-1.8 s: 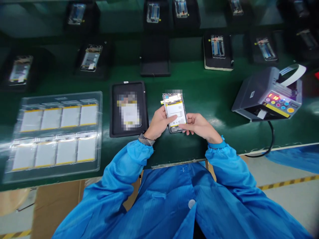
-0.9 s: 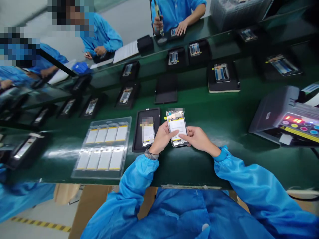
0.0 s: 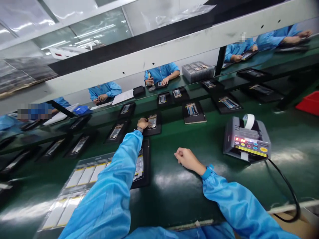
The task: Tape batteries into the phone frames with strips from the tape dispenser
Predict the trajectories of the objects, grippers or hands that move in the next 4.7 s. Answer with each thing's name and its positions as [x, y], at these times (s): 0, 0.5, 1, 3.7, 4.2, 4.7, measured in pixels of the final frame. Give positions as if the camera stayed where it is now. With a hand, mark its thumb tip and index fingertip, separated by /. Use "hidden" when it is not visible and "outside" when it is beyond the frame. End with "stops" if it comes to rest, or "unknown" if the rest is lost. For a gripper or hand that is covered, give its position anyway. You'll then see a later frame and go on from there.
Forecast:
phone frame with white battery: [152, 121] [129, 131] stops
open phone frame: [192, 110] [192, 110] [192, 110] [192, 110] [183, 112] [172, 115]
left hand: [152, 121]/[149, 121] [88, 170]/[84, 172] [93, 193]/[79, 195] [101, 202]/[99, 200] [108, 203]/[105, 203] unknown
right hand: [176, 154]/[178, 158] [192, 124]/[193, 122] [182, 115]/[197, 111] unknown

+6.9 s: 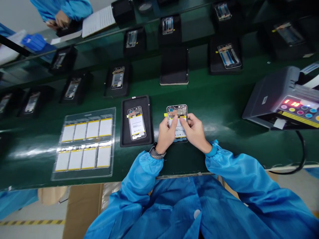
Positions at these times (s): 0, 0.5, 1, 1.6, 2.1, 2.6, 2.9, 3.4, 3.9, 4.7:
left hand: [179, 116]/[178, 117] [178, 117]/[179, 118] [181, 118]/[179, 121] [180, 117]/[180, 118] [180, 117]/[179, 120] [181, 119]/[179, 122] [181, 118]/[180, 120] [181, 119]/[179, 122] [182, 119]/[180, 121] [172, 111]/[172, 117]
right hand: [180, 118]/[181, 121] [181, 119]/[181, 121] [181, 119]/[182, 122] [181, 118]/[181, 121] [181, 119]/[181, 121] [181, 119]/[181, 121] [181, 118]/[181, 121] [181, 119]/[183, 121] [182, 120]/[183, 121] [296, 127]/[289, 130]

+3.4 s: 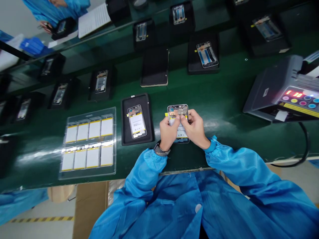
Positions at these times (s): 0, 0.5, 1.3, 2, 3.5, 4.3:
open phone frame: [178, 123] [179, 123] [172, 121] [178, 119] [178, 118] [165, 119]
white battery with yellow edges: [179, 127] [179, 127] [173, 124] [179, 122] [179, 121] [166, 121]
small white tape strip: [281, 116] [281, 116] [281, 116] [229, 127] [185, 133] hidden
left hand: [180, 115]/[179, 118] [181, 115]/[180, 117] [171, 108]/[171, 114] [182, 118]/[180, 112] [181, 118]/[179, 112] [168, 116]/[169, 109]
right hand: [180, 116]/[182, 117] [181, 116]/[183, 118] [298, 118]/[291, 121] [234, 129]/[232, 129] [187, 131]/[194, 126] [169, 133]/[175, 123]

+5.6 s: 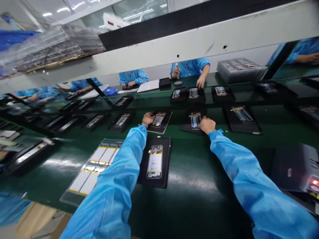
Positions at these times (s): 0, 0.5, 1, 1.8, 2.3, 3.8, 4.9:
open phone frame: [159, 120] [150, 129] stops
open phone frame: [195, 121] [196, 123] [197, 135] [200, 172] [202, 171] [207, 176] [205, 179]
white battery with yellow edges: [158, 121] [150, 130] stops
white battery with yellow edges: [104, 186] [104, 186] [106, 187] [193, 166] [197, 168] [205, 175] [203, 180]
left hand: [156, 117]/[155, 116] [101, 170]/[96, 172] [112, 184]/[104, 187] [193, 168]/[189, 163] [196, 168]/[191, 162] [205, 176]/[198, 170] [204, 169]/[203, 170]

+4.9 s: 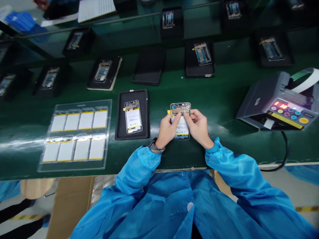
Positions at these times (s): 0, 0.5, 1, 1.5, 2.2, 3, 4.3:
left hand: [182, 114]/[181, 116] [182, 115]/[182, 116] [181, 115]/[182, 118] [181, 115]/[182, 118] [182, 116]/[183, 119] [183, 117]/[181, 120] [187, 122]/[185, 115]
right hand: [184, 114]/[185, 116] [184, 115]/[185, 116] [184, 115]/[185, 116] [185, 115]/[185, 115] [184, 116]/[185, 116] [183, 117]/[185, 119] [271, 123]/[269, 129]

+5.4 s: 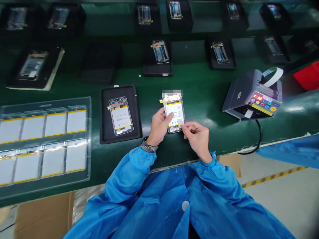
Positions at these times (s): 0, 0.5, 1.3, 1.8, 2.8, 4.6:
open phone frame: [174, 112] [173, 112] [176, 113] [171, 111] [167, 115] [71, 64]
white battery with yellow edges: [174, 114] [174, 114] [176, 115] [171, 114] [168, 118] [70, 66]
left hand: [177, 112]/[173, 107] [176, 112]/[173, 106] [178, 114]/[175, 108] [173, 112]/[170, 106] [169, 108]/[168, 111] [44, 160]/[36, 158]
right hand: [181, 125]/[183, 127] [180, 125]/[182, 127] [177, 123]/[182, 120] [173, 122]/[177, 117] [170, 109]/[173, 110] [139, 55]/[143, 53]

